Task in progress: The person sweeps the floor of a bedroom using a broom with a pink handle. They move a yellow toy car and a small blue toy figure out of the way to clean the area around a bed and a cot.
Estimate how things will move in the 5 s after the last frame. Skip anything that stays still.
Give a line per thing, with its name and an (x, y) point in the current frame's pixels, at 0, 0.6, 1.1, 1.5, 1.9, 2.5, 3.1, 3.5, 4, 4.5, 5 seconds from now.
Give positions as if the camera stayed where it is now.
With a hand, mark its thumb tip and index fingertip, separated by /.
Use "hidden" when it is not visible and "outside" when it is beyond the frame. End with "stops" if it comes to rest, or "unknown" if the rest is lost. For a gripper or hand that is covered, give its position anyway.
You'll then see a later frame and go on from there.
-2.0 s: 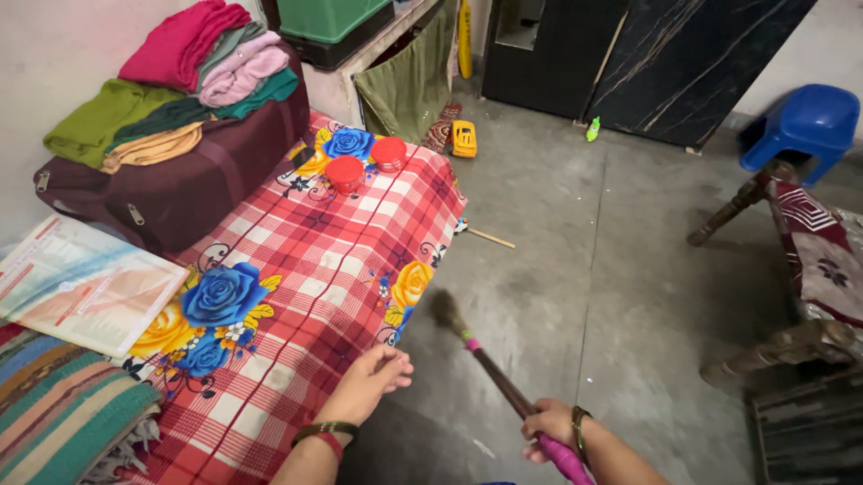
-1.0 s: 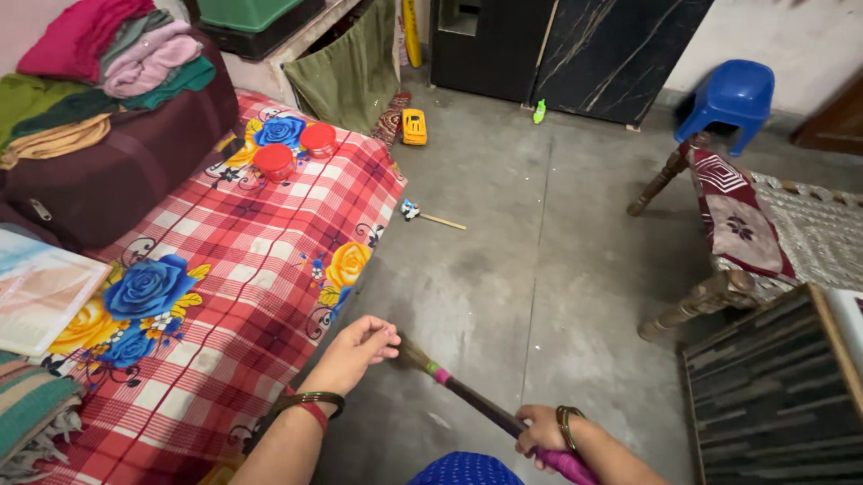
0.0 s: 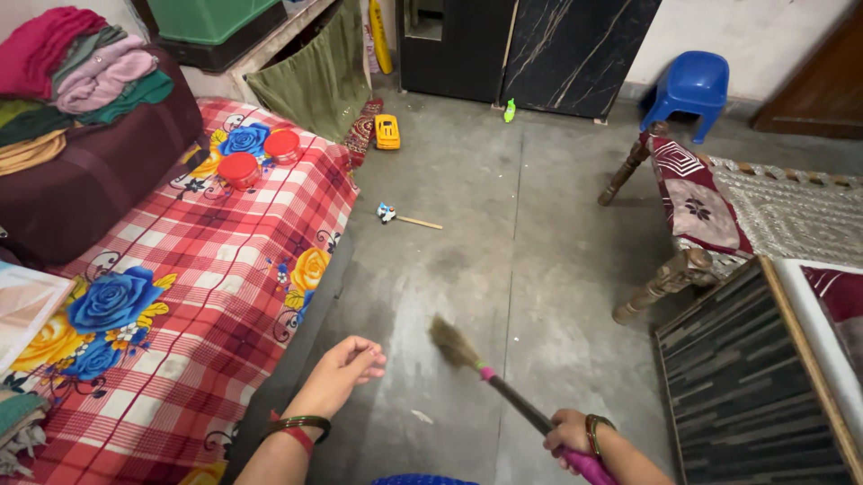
grass broom with pink handle: (516, 399) (519, 412) (530, 371) (466, 425) (434, 345) (458, 396) (470, 360) (487, 431) (470, 362) (500, 421) (488, 365)
left hand: (371, 351)/(377, 353) (400, 360)/(405, 362) (354, 332)/(363, 336) (307, 307)/(315, 313) (288, 301)/(297, 307) (300, 294)/(308, 300) (301, 289)/(310, 296) (298, 289)/(307, 296) (304, 287)/(313, 293) (310, 286)/(319, 293) (316, 280)/(325, 287)
right hand: (546, 444)/(547, 436) (554, 454)/(554, 447) (512, 387)/(511, 394) (439, 369)/(435, 370) (416, 338)/(418, 343) (438, 357)/(442, 363) (447, 376)/(448, 382) (466, 386)/(470, 393) (452, 382)/(453, 387) (470, 402)/(475, 405) (464, 387)/(466, 393)

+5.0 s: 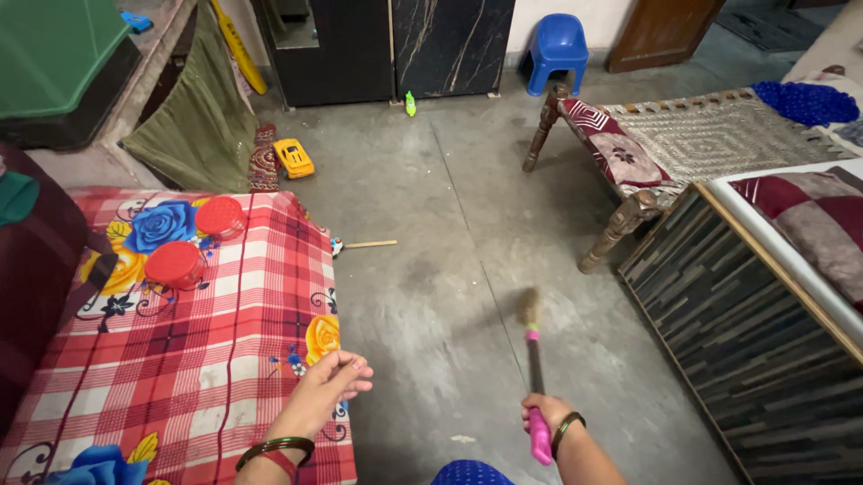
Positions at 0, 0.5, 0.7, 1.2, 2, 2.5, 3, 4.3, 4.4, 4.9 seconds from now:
grass broom with pink handle: (535, 366) (574, 391) (558, 363) (626, 338) (586, 313) (597, 323) (604, 310) (641, 298) (641, 295) (678, 316)
left hand: (355, 363)/(364, 366) (380, 345)/(387, 349) (401, 334)/(407, 338) (474, 317)/(477, 322) (491, 310)/(493, 315) (484, 319)/(486, 324) (502, 312)/(503, 316) (521, 302)/(523, 308) (522, 300)/(524, 306) (545, 296)/(544, 302)
right hand: (523, 398)/(525, 402) (546, 393)/(550, 396) (545, 389)/(550, 391) (605, 353)/(610, 355) (640, 335)/(633, 324) (649, 338)/(644, 329) (657, 329)/(651, 317) (679, 322)/(678, 314) (677, 325)/(677, 315) (737, 338)/(729, 334)

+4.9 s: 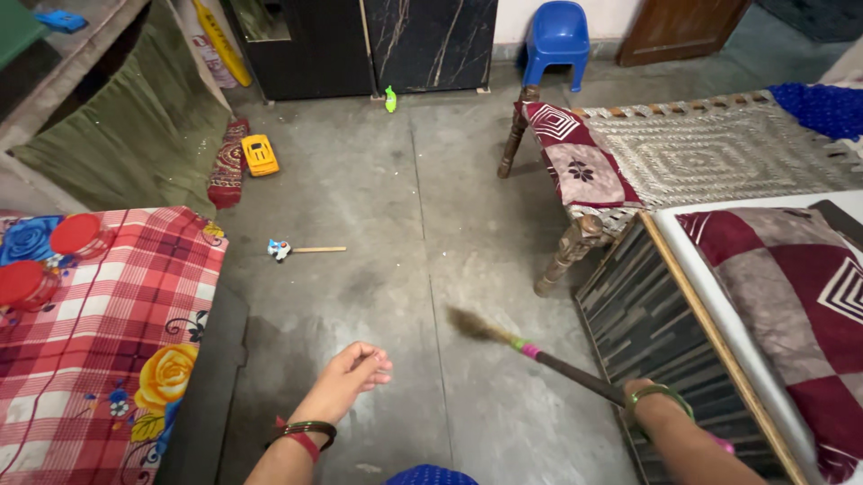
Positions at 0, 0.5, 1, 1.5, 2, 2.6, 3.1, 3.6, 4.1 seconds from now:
grass broom with pink handle: (577, 375) (497, 366) (501, 339) (391, 348) (377, 297) (329, 309) (340, 273) (363, 245) (348, 221)
flat wooden stick: (320, 249) (320, 249) (320, 249) (320, 249) (320, 249) (320, 249) (320, 249) (320, 249) (341, 188)
left hand: (376, 356)/(382, 359) (356, 361)/(363, 362) (317, 363)/(326, 366) (253, 305)/(265, 309) (181, 296)/(194, 301) (158, 293)/(173, 295) (188, 268)/(200, 273) (219, 254)/(230, 259) (211, 232)/(223, 238)
right hand: (632, 410)/(629, 402) (547, 402)/(552, 380) (532, 379)/(540, 363) (446, 359)/(449, 346) (410, 326)/(417, 311) (368, 315)/(374, 305) (384, 276)/(384, 269) (397, 250)/(402, 244) (381, 234)/(389, 228)

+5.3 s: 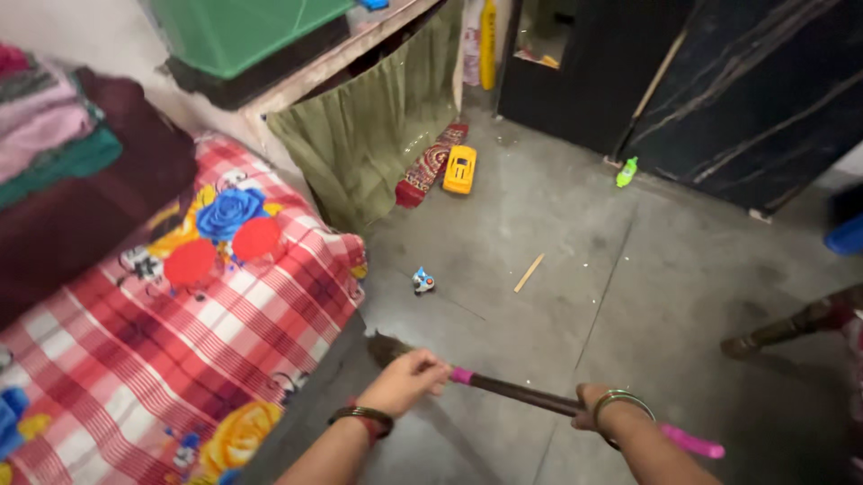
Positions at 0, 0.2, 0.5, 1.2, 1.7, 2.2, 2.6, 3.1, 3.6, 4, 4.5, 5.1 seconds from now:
grass broom with pink handle: (519, 393) (536, 392) (529, 395) (463, 405) (442, 376) (420, 373) (413, 371) (397, 368) (408, 353) (399, 357) (402, 340) (425, 341)
left hand: (444, 373)/(441, 377) (518, 392)/(511, 399) (550, 388)/(541, 387) (493, 397)/(486, 389) (493, 391)/(485, 385) (486, 375)/(477, 373) (468, 360)/(462, 358) (441, 351)/(437, 350) (441, 350)/(438, 349) (446, 352)/(443, 352) (446, 351)/(446, 350) (480, 318)/(478, 318)
right hand: (578, 427)/(582, 408) (598, 420)/(603, 404) (581, 416)/(587, 407) (504, 424)/(506, 414) (489, 412)/(492, 401) (459, 404)/(460, 402) (450, 391)/(454, 378) (430, 383)/(435, 380) (440, 382)/(443, 369) (426, 378)/(426, 365) (424, 371)/(424, 358) (461, 371)/(458, 357)

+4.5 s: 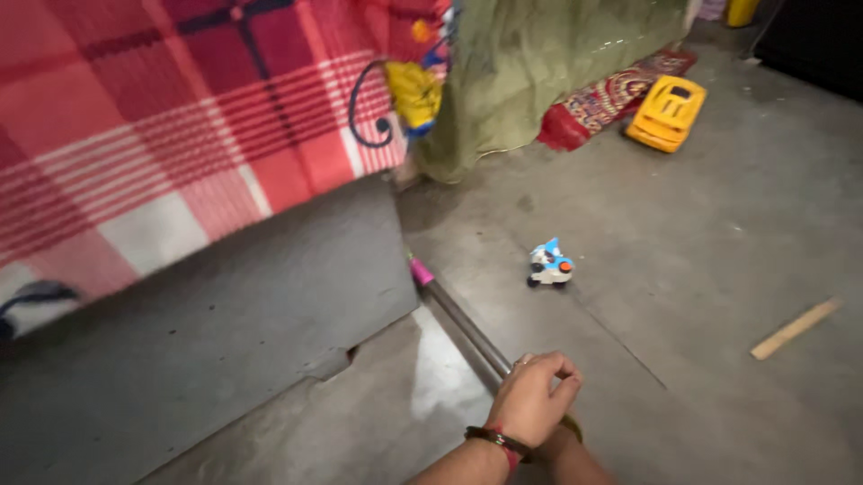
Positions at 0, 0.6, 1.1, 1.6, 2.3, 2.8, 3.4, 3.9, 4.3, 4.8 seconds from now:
grass broom with pink handle: (479, 339) (529, 337) (678, 293) (764, 97) (509, 24) (413, 11) (642, 155) (618, 185) outside outside
small blue and white toy figure: (549, 265) (549, 265) (549, 265) (549, 265) (549, 265) (549, 265) (549, 265) (549, 265) (603, 226) (801, 218)
left hand: (574, 381)/(573, 379) (849, 252)/(819, 261) unknown
right hand: (500, 410)/(507, 388) (605, 446)/(599, 408) outside/(804, 355) outside (590, 21)/(581, 35) (435, 15)/(440, 31) outside/(850, 217) (858, 292)/outside outside unknown

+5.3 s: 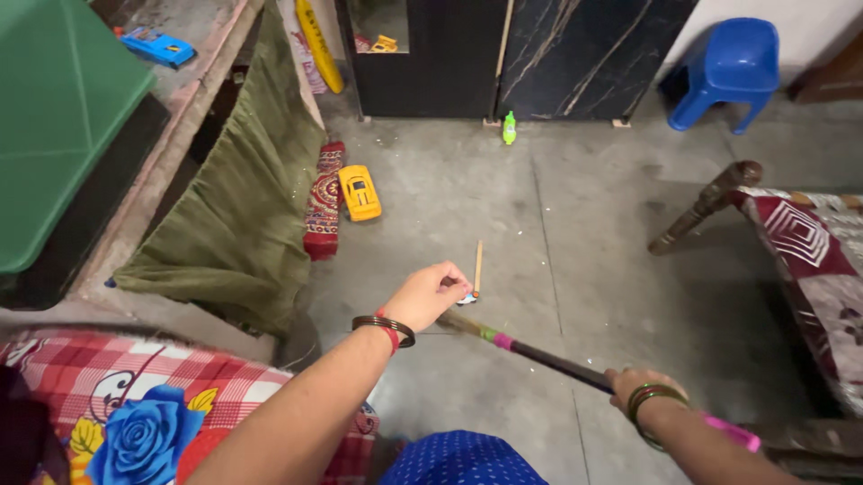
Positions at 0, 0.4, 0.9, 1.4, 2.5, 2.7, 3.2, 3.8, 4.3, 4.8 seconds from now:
grass broom with pink handle: (558, 364) (562, 408) (642, 422) (671, 430) outside outside (642, 391) (491, 350) (516, 339) (496, 343)
left hand: (466, 287)/(463, 287) (517, 289)/(510, 287) (570, 311)/(561, 308) (619, 334)/(608, 330) (692, 378)/(678, 371) (684, 376)/(671, 369) (583, 314)/(578, 315) (469, 276)/(471, 278) (457, 272)/(460, 275) (455, 277)/(458, 280)
right hand: (613, 400)/(612, 381) (625, 435)/(625, 417) (719, 471)/(718, 448) outside/(739, 479) outside outside (631, 402)/(624, 410) (480, 313)/(472, 315) (494, 329)/(499, 336) (477, 334)/(476, 340)

